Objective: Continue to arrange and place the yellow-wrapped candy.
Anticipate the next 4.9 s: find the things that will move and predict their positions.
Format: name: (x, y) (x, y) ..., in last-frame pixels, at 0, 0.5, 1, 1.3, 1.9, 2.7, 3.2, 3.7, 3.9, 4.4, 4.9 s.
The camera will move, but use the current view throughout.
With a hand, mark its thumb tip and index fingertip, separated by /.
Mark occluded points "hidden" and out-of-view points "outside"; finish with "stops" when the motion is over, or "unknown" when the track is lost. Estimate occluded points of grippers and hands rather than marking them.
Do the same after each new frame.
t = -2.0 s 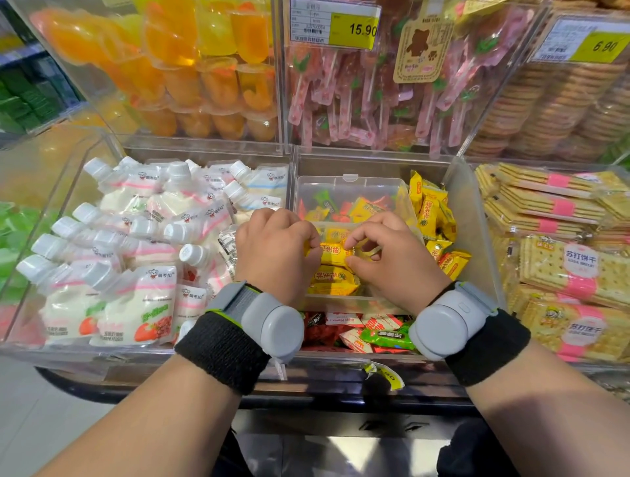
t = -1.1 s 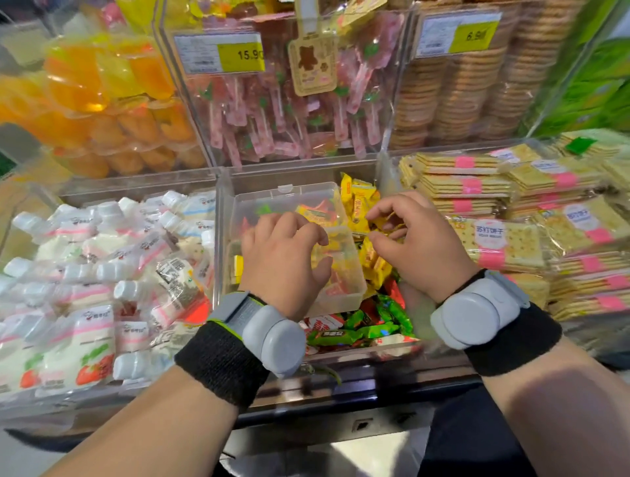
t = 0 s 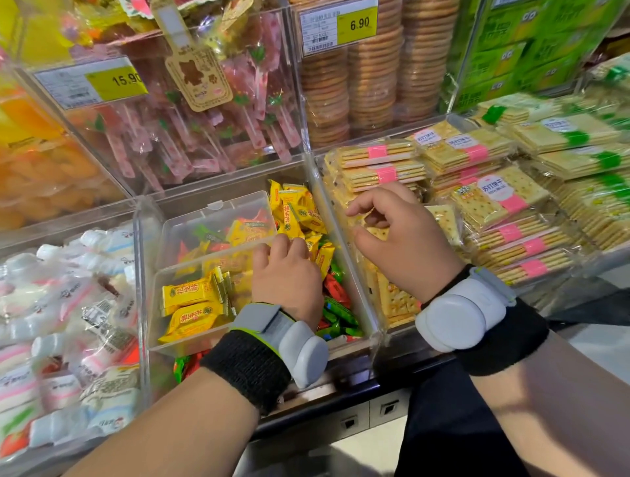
yellow-wrapped candy: hidden (323, 257) (291, 248) (250, 254) (196, 263) (188, 274) (190, 271) (187, 270) stops
left hand: (315, 277)/(312, 267) (312, 267)/(305, 259) (260, 261)/(256, 257) (214, 259)/(208, 256) (145, 267)/(144, 266) (151, 292)/(161, 278) (157, 292)/(163, 272) (207, 271)/(211, 249) (229, 263)/(232, 237) (284, 242)/(291, 202) (285, 233)/(303, 197)
right hand: (355, 228)/(347, 213) (344, 234)/(333, 219) (301, 255)/(285, 235) (266, 262)/(248, 244) (218, 271)/(197, 259) (209, 278)/(197, 274) (220, 278)/(199, 266) (273, 241)/(253, 229) (296, 230)/(277, 217) (315, 242)/(297, 226) (316, 235)/(298, 219)

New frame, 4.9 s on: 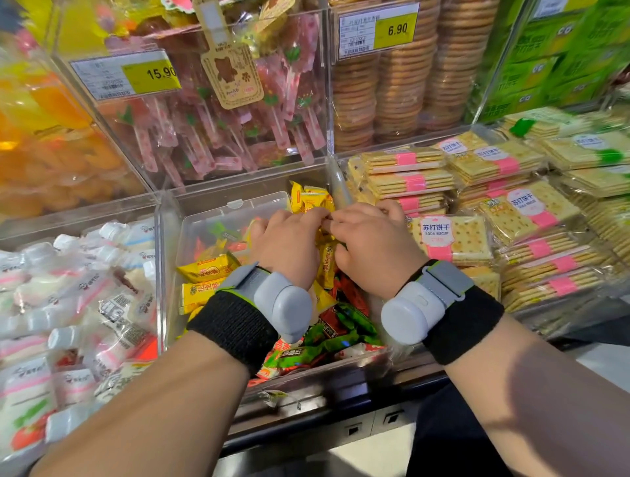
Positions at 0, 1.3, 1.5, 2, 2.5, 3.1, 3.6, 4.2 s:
yellow-wrapped candy: (324, 228) (286, 243) (288, 260) (296, 291) (298, 302) stops
yellow-wrapped candy: hidden hidden hidden hidden hidden (325, 241) (325, 241) (338, 246)
left hand: (308, 237)/(328, 200) (241, 244)/(237, 240) (239, 263)/(242, 247) (251, 276)/(252, 282) (266, 286)/(259, 295) (290, 257)/(285, 253) (323, 244)/(326, 209) (336, 245)/(333, 238)
right hand: (339, 240)/(321, 223) (279, 257)/(276, 241) (277, 267)/(272, 256) (280, 297)/(276, 284) (278, 284)/(279, 290) (323, 225)/(321, 229) (361, 219)/(356, 221) (370, 221)/(365, 225)

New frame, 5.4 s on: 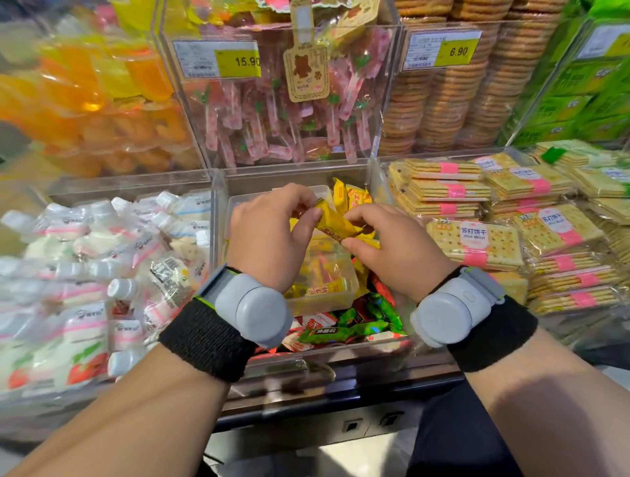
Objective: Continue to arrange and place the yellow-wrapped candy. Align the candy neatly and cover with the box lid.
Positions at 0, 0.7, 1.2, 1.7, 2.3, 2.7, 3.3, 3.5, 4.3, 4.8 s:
yellow-wrapped candy: (336, 222) (321, 249) (317, 275) (325, 278) stops
yellow-wrapped candy: (364, 260) (364, 260) (364, 260) (364, 260) (364, 260) (364, 260) (370, 258) (372, 258) (365, 245) (336, 237)
left hand: (320, 207)/(319, 203) (294, 242)/(294, 236) (303, 258)/(300, 261) (308, 259)/(304, 262) (343, 252)/(338, 234) (372, 250)/(373, 221) (375, 249)/(388, 230) (379, 254)/(385, 241) (376, 246)/(366, 229) (337, 228)/(328, 221)
right hand: (341, 238)/(339, 221) (324, 253)/(323, 239) (320, 263)/(322, 266) (323, 258)/(320, 262) (374, 232)/(362, 218) (412, 226)/(400, 210) (426, 226)/(415, 213) (424, 228)/(413, 215) (392, 240)/(378, 224) (350, 247)/(344, 229)

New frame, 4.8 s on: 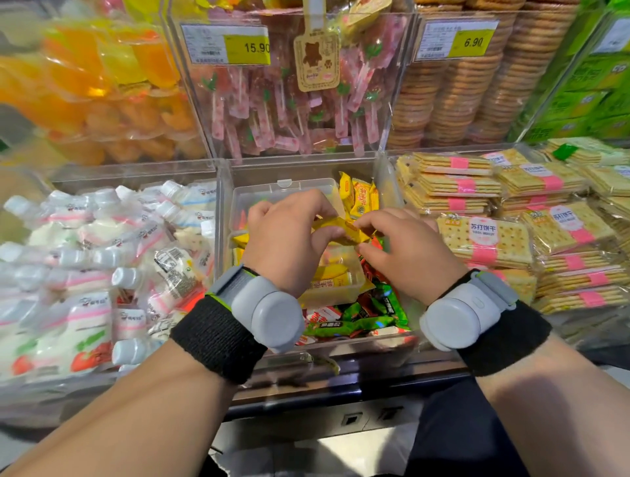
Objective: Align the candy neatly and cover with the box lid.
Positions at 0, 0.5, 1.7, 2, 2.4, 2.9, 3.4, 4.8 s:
yellow-wrapped candy: (342, 230) (321, 241) (327, 257) stops
left hand: (343, 220)/(335, 213) (308, 234)/(303, 221) (333, 244)/(330, 232) (365, 247)/(362, 234) (385, 276)/(378, 265) (370, 270)/(368, 266) (387, 258)/(382, 259) (298, 228)/(296, 226)
right hand: (355, 240)/(350, 222) (335, 244)/(327, 225) (374, 224)/(366, 209) (405, 218)/(396, 203) (429, 219)/(421, 205) (435, 223)/(428, 207) (427, 225)/(417, 210) (337, 237)/(334, 222)

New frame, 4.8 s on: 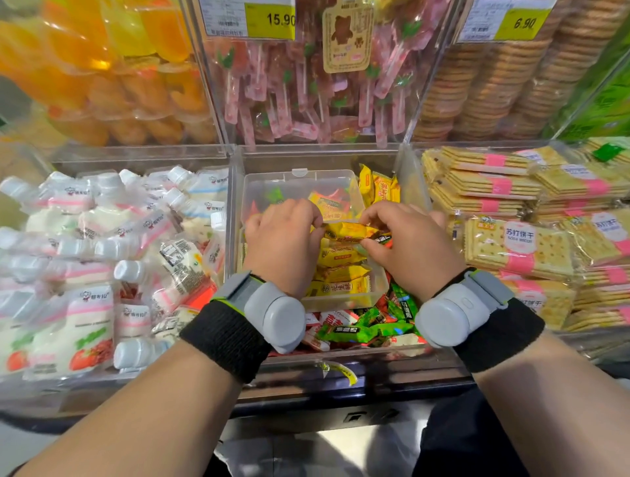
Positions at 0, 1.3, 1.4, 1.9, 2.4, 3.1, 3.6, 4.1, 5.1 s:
yellow-wrapped candy: (349, 230) (358, 240) (358, 240) (358, 240) (358, 240) (358, 240) hidden hidden hidden
yellow-wrapped candy: (384, 189) (384, 189) (384, 189) (384, 189) (375, 190) (377, 195) (349, 236) (348, 264) (353, 286)
left hand: (319, 226)/(316, 223) (350, 196)/(345, 195) (354, 193)/(348, 192) (373, 193)/(358, 179) (370, 187)/(366, 183) (369, 193)/(369, 188) (342, 231)/(346, 226) (335, 249)/(338, 246) (348, 268)/(348, 263)
right hand: (360, 237)/(358, 221) (383, 198)/(380, 201) (385, 194)/(381, 196) (393, 187)/(389, 182) (400, 190)/(393, 182) (397, 201)/(392, 161) (359, 227)/(355, 210) (347, 255)/(348, 248) (350, 261)/(353, 265)

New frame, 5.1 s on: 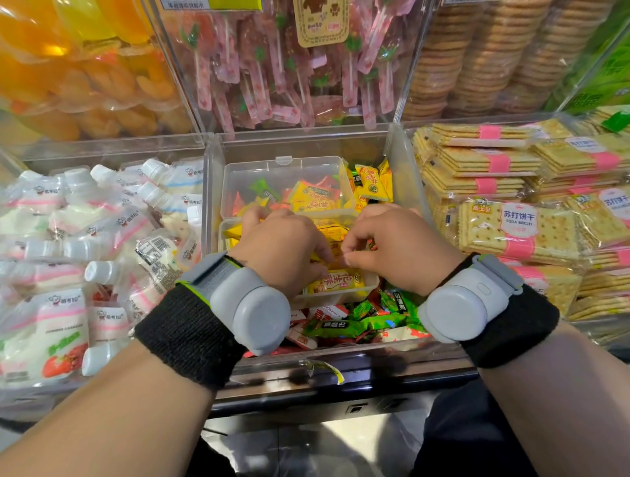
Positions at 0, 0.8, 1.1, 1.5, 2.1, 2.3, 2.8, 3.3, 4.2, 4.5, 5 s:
yellow-wrapped candy: hidden hidden hidden (376, 185) (368, 190) (370, 196) (336, 206) (335, 247) stops
left hand: (334, 259)/(335, 254) (375, 195)/(374, 189) (370, 198)/(373, 190) (373, 177)/(373, 178) (369, 165)/(367, 162) (366, 171)/(363, 170) (300, 202)/(311, 176) (302, 227)/(304, 235) (315, 235)/(309, 229) (336, 216)/(329, 208) (369, 200)/(365, 188)
right hand: (336, 251)/(339, 256) (395, 189)/(392, 179) (400, 187)/(395, 179) (401, 187)/(398, 182) (378, 207)/(386, 185) (378, 217)/(386, 196) (353, 221)/(350, 198) (343, 241)/(336, 235) (345, 232)/(341, 220) (366, 197)/(360, 185) (402, 186)/(394, 180)

